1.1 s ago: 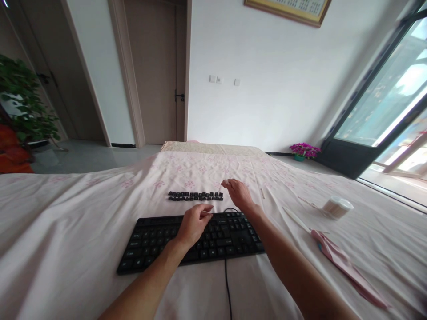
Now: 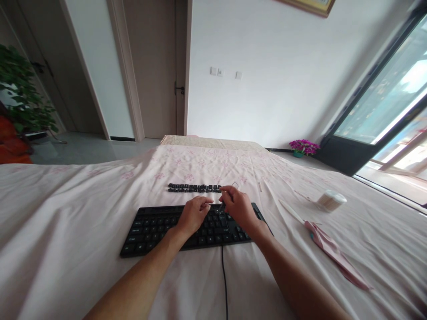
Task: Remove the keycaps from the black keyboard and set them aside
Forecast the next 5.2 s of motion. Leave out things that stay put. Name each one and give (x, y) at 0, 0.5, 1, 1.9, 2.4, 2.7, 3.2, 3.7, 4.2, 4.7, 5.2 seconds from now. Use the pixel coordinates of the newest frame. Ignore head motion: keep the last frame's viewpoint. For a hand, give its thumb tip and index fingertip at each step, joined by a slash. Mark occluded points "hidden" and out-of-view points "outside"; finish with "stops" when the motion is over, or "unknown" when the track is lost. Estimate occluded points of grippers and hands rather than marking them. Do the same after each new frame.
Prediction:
small metal prying tool: (222, 200) (220, 200) (220, 203) (222, 208) (222, 207) (222, 207) (222, 206) (221, 201) (232, 191) hidden hidden
wide black keycap: hidden hidden hidden hidden hidden hidden hidden (215, 203) (224, 194) (226, 188) (224, 188)
left hand: (209, 206)/(214, 202) (209, 210)/(216, 207) (209, 211)/(216, 208) (215, 214)/(219, 209) (219, 208)/(217, 213) (222, 206)/(218, 213) (221, 209)/(221, 209) (215, 206)/(215, 194) (212, 205)/(213, 190) (212, 206)/(217, 196) (212, 200)/(222, 193)
right hand: (224, 193)/(220, 190) (222, 195)/(218, 192) (224, 198)/(220, 195) (226, 198)/(220, 195) (223, 195)/(219, 192) (226, 197)/(220, 194) (227, 199)/(220, 195) (222, 201)/(220, 204) (229, 193)/(229, 193) (231, 187)/(231, 187) (230, 177)/(230, 184)

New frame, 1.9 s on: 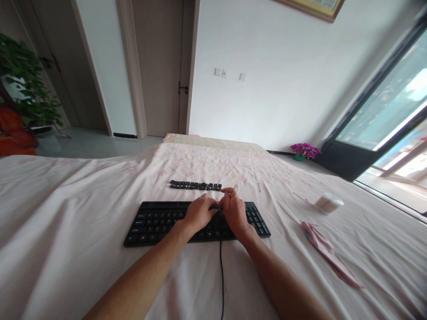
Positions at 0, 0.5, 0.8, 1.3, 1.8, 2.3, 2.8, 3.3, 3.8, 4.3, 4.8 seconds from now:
black keyboard: (199, 222) (199, 222) (199, 222) (199, 222) (199, 222) (199, 222) (199, 222) (199, 222) (204, 221) (218, 226) (223, 225)
small metal prying tool: (222, 205) (222, 205) (222, 204) (222, 203) (222, 199) (233, 190) hidden hidden hidden hidden (176, 203)
wide black keycap: hidden hidden hidden hidden (216, 201) (224, 193) (227, 187) stops
left hand: (215, 211)/(219, 207) (219, 206)/(217, 210) (222, 204)/(219, 210) (221, 206)/(221, 207) (216, 204)/(216, 192) (213, 202)/(215, 189) (213, 203)/(218, 194) (214, 197)/(223, 191) (162, 192)/(167, 189) (162, 192)/(173, 189) (165, 200)/(171, 199)
right hand: (226, 196)/(221, 193) (224, 193)/(220, 191) (227, 195)/(221, 192) (228, 197)/(221, 192) (223, 199)/(221, 201) (230, 192)/(229, 192) (232, 187)/(232, 187) (231, 177)/(231, 183) (219, 195)/(223, 202) (223, 188)/(226, 197) (174, 202)/(174, 199)

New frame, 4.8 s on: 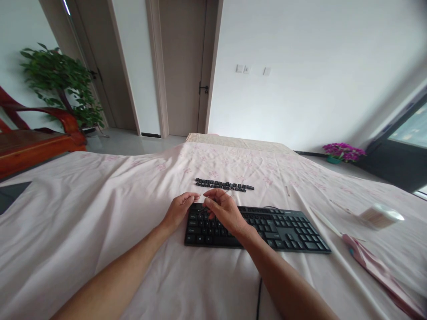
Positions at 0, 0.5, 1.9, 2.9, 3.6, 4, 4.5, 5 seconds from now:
small metal prying tool: (207, 200) (199, 204) (199, 223) hidden hidden (204, 178) (202, 199) (203, 201)
left hand: (195, 196)/(200, 196) (197, 217)/(199, 211) (192, 205)/(193, 198) (190, 199)/(193, 192) (190, 199)/(195, 194) (189, 200)/(195, 196) (188, 207)/(198, 203) (198, 207)/(200, 212)
right hand: (205, 199)/(204, 196) (190, 208)/(193, 210) (197, 208)/(184, 199) (205, 173)/(206, 173) (200, 171)/(201, 174) (203, 165)/(197, 174) (202, 195)/(200, 193) (196, 205)/(191, 208)

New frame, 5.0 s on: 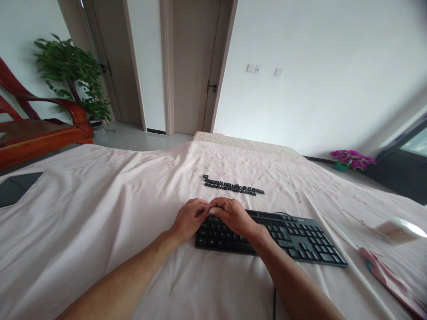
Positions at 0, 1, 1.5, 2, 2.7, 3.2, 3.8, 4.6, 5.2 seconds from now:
left hand: (211, 210)/(212, 215) (218, 216)/(215, 223) (214, 215)/(219, 211) (209, 220)/(212, 219) (206, 203)/(207, 203) (209, 206)/(210, 204) (207, 201)/(210, 205) (209, 204)/(209, 200) (211, 207)/(208, 203)
right hand: (210, 208)/(205, 210) (219, 208)/(215, 218) (226, 203)/(217, 199) (221, 206)/(212, 199) (211, 209)/(208, 206) (212, 207)/(208, 204) stops

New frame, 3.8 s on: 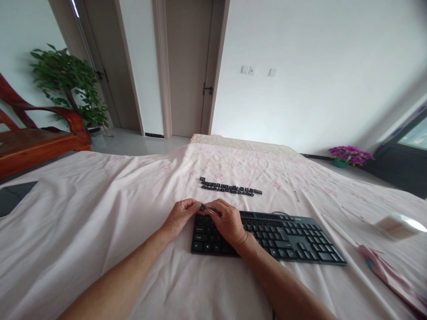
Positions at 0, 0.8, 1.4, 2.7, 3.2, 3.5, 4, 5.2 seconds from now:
small black keycap: (203, 208) (204, 206) (204, 207) (204, 208) (204, 208) (204, 208) (204, 208) (196, 199)
left hand: (202, 204)/(205, 208) (204, 207)/(204, 203) (206, 210)/(204, 206) (207, 209)/(205, 207) (207, 209)/(205, 207) (207, 208)/(205, 207) (205, 208)/(204, 206) (196, 199)/(194, 198)

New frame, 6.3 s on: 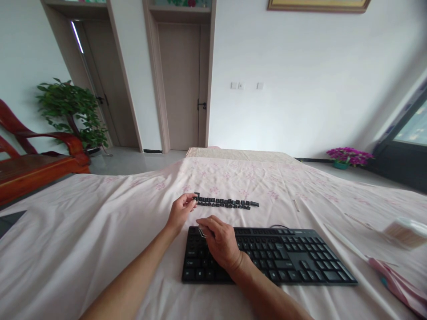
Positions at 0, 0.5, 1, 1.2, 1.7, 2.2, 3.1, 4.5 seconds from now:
small metal prying tool: (202, 232) (205, 202) (213, 192) (212, 190) (209, 187) (206, 184) (207, 238) (208, 236)
small black keycap: (195, 198) (199, 203) (206, 193) (206, 192) (201, 195) stops
left hand: (197, 201)/(197, 197) (201, 208)/(198, 200) (195, 205)/(194, 198) (193, 204)/(193, 198) (193, 203)/(194, 201) (194, 204)/(195, 201) (197, 227)/(201, 226) (207, 245)/(211, 239)
right hand: (204, 226)/(195, 222) (204, 204)/(202, 203) (209, 193)/(208, 193) (208, 191)/(208, 191) (204, 194)/(204, 194) (205, 183)/(204, 189) (204, 231)/(198, 233) (195, 243)/(195, 249)

